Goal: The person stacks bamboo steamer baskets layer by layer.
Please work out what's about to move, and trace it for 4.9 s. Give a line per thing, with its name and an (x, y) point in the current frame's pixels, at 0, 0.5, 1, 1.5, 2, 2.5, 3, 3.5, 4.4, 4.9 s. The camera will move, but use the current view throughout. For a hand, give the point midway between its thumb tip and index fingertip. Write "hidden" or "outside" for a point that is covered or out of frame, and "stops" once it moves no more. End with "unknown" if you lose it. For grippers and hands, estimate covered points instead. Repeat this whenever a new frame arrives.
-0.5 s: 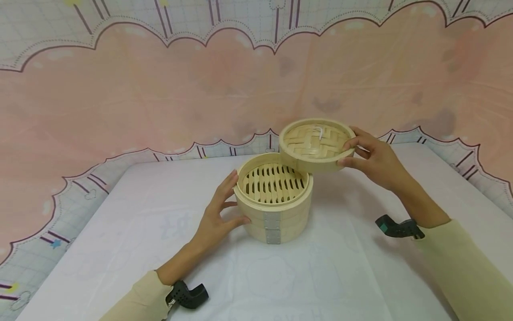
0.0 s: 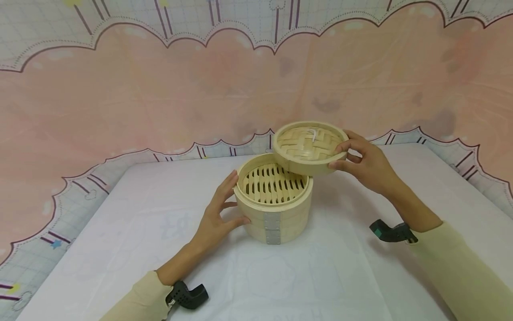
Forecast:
woven bamboo steamer lid: (310, 147) (305, 149) (300, 152) (296, 154) (290, 158) (286, 167) (281, 169) (278, 171) (275, 175) (275, 176)
right hand: (328, 161) (323, 163) (320, 165) (318, 167) (315, 168) (313, 179) (308, 181) (305, 183) stops

